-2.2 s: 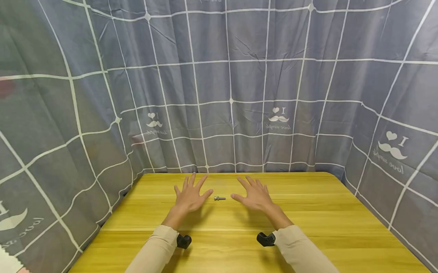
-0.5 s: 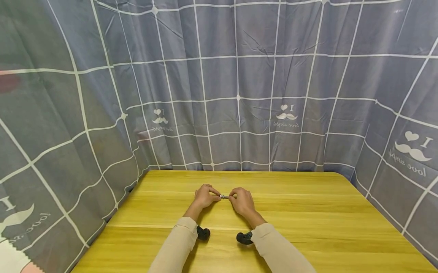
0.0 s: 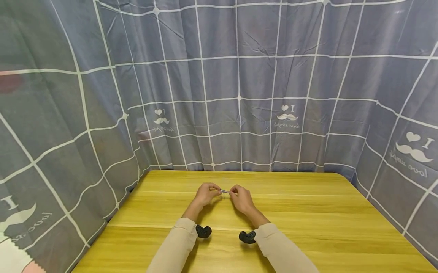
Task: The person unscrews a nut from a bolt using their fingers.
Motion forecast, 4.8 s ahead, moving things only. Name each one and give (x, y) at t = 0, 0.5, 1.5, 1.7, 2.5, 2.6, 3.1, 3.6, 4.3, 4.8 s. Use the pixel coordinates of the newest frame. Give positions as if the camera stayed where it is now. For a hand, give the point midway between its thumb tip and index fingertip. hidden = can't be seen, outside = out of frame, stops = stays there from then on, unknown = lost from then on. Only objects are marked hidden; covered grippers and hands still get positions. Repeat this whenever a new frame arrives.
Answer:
silver metal bolt: (225, 192) (231, 186) (240, 172) (240, 174) (238, 174) (239, 174) (239, 173) stops
small silver nut: (224, 191) (229, 186) (241, 172) stops
left hand: (219, 192) (225, 189) (237, 176) (239, 176) (237, 176) (238, 176) (236, 175) stops
right hand: (227, 193) (234, 186) (241, 173) (239, 174) (240, 172) (239, 174) stops

